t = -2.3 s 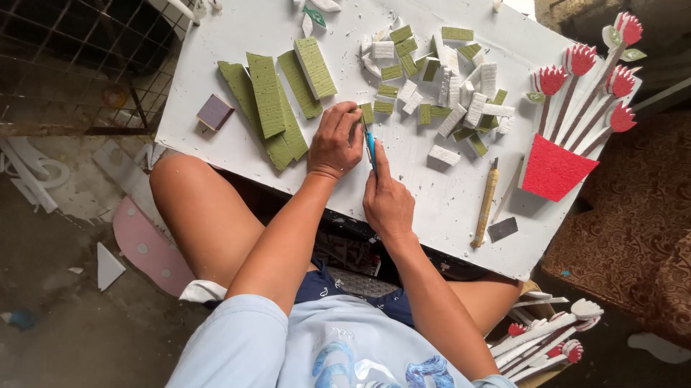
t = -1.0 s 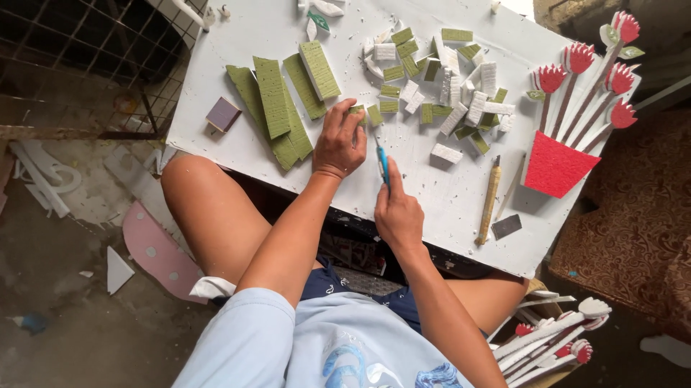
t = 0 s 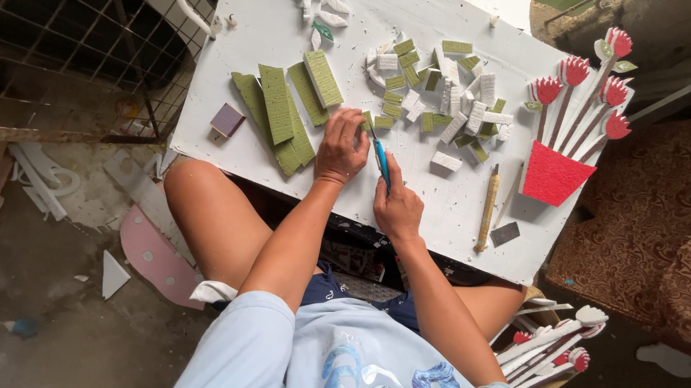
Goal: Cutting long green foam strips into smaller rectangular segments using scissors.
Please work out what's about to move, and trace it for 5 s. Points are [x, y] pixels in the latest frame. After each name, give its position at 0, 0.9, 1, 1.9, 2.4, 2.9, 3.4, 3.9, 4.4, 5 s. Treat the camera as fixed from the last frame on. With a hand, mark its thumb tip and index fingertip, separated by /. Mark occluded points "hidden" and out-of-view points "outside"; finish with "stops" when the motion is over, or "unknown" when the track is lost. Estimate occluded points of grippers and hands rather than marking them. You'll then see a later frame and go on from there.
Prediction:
blue utility knife: [381, 158] [378, 157] [382, 156] [382, 151] [380, 153] [379, 153] [374, 136] [379, 170] [424, 187] [424, 183]
short green foam piece: [366, 121] [367, 120] [366, 123] [366, 122] [369, 121] [369, 122] [368, 121] [370, 127] [363, 117] [390, 98]
left hand: [364, 131]/[366, 121] [362, 130]/[365, 118] [366, 131]/[364, 114] [364, 130]/[365, 118] [368, 126]/[368, 113] [368, 126]/[369, 113] [365, 128]/[369, 116] [363, 128]/[367, 117] [375, 141]/[367, 134] [384, 232]/[387, 227]
right hand: [382, 180]/[385, 153] [378, 177]/[382, 149] [381, 178]/[386, 150] [381, 171]/[384, 145] [380, 173]/[384, 147] [378, 176]/[383, 147] [377, 169]/[378, 134] [382, 201]/[383, 167] [420, 197]/[425, 188] [422, 194]/[426, 186]

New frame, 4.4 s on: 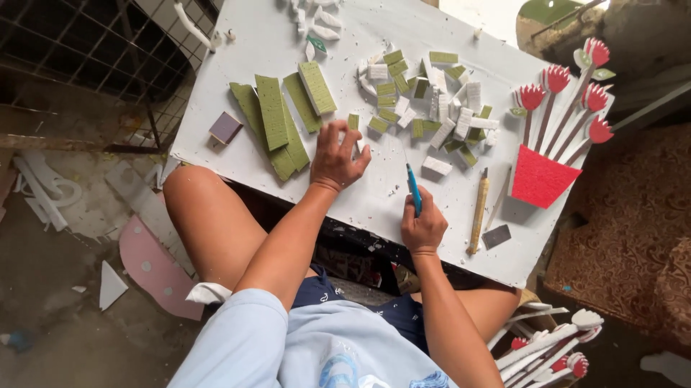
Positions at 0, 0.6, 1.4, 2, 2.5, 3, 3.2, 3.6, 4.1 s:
blue utility knife: [413, 189] [414, 184] [412, 184] [411, 184] [414, 184] [410, 176] [381, 157] [372, 154] [371, 152]
short green foam piece: [353, 123] [378, 104] stops
thick green and white foam strip: [316, 87] [316, 87] [316, 87] [319, 83] [353, 141] [355, 132] stops
left hand: [365, 146]/[357, 138] [376, 233]/[379, 228] [354, 109]/[362, 81] [327, 101]/[326, 74] [358, 153]/[362, 131] [363, 143]/[366, 130] [360, 140]/[364, 125] stops
right hand: [410, 198]/[414, 190] [411, 196]/[415, 188] [410, 195]/[414, 189] [409, 194]/[414, 187] [411, 196]/[417, 183] [409, 191]/[412, 172] [379, 180]/[388, 153] [373, 178]/[378, 151] [372, 180]/[376, 151]

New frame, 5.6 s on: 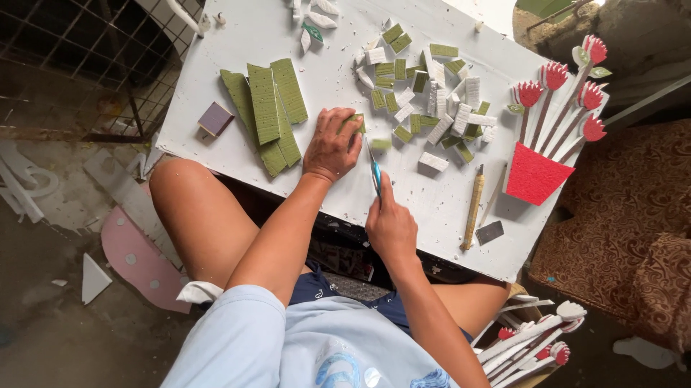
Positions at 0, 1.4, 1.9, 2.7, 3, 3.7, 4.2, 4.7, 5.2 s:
blue utility knife: [376, 175] [368, 141] [366, 134] [375, 174] [398, 172] [382, 117] [363, 147] [360, 139] [359, 132]
small green foam segment: [379, 144] [413, 135] stops
right hand: [379, 203]/[381, 174] [368, 169]/[371, 135] [367, 163]/[371, 130] [379, 201]/[381, 169] [393, 191]/[400, 165] [380, 134]/[379, 123] [364, 167]/[367, 138] [362, 169]/[363, 135] [360, 165]/[361, 131]

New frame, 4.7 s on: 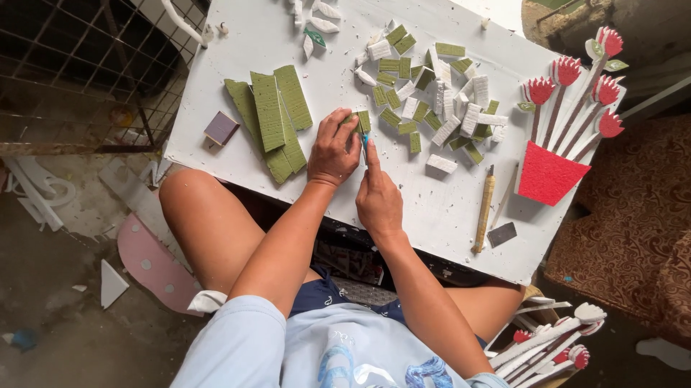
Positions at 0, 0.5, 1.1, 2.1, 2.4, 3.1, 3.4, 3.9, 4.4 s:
blue utility knife: [365, 144] [364, 137] [364, 138] [369, 129] [373, 127] [364, 151] [362, 148] [361, 142] [358, 130]
right hand: [368, 174]/[369, 140] [366, 171]/[366, 136] [369, 174]/[366, 137] [370, 146]/[372, 130] [370, 141]/[371, 127] [365, 171]/[370, 142] [364, 169]/[369, 141] [364, 171]/[366, 137] [361, 160]/[361, 125]

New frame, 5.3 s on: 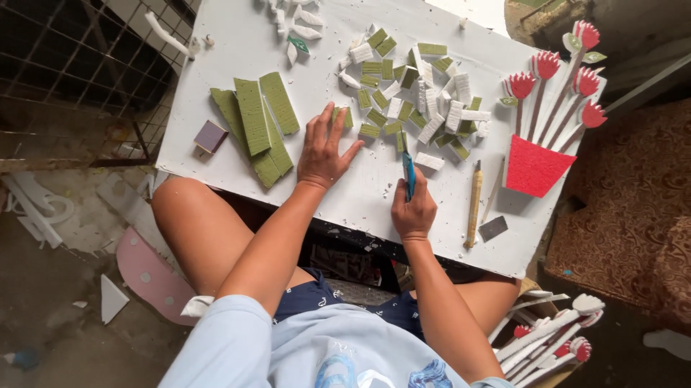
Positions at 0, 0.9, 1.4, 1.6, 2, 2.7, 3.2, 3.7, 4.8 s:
blue utility knife: [409, 175] [407, 172] [406, 172] [407, 170] [406, 175] [416, 149] [376, 138] [364, 156] [360, 143]
thick green and white foam strip: [341, 117] [366, 121] [366, 121] [366, 121] hidden hidden hidden hidden hidden
flat green foam strip: [280, 103] [280, 103] [311, 104] [331, 124] [355, 119] [336, 127] stops
left hand: [362, 140]/[345, 109] [321, 102]/[316, 81] [320, 123]/[318, 103] [332, 139]/[337, 127] [348, 135]/[362, 120] [348, 139]/[352, 131] [350, 138]/[349, 125] stops
right hand: [403, 183]/[410, 169] [402, 180]/[408, 170] [402, 179]/[408, 170] [402, 179]/[409, 170] [402, 181]/[408, 171] [408, 155]/[412, 148] [368, 149]/[370, 135] [364, 174]/[367, 145] [362, 167]/[364, 137]

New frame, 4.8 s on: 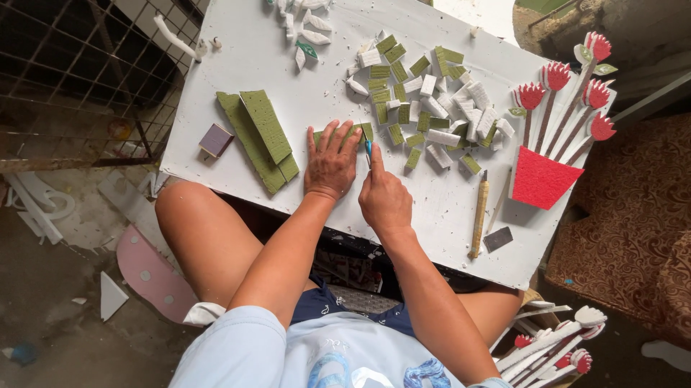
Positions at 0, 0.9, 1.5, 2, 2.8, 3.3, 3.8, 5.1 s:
blue utility knife: [368, 152] [382, 179] [364, 159] [363, 159] [363, 156] [374, 167] [365, 165] [357, 151]
right hand: [369, 176]/[372, 146] [383, 202]/[387, 169] [367, 184]/[368, 152] [366, 185]/[368, 152] [366, 183]/[367, 151] [375, 192]/[378, 160] [368, 190]/[369, 156] [361, 178]/[361, 144]

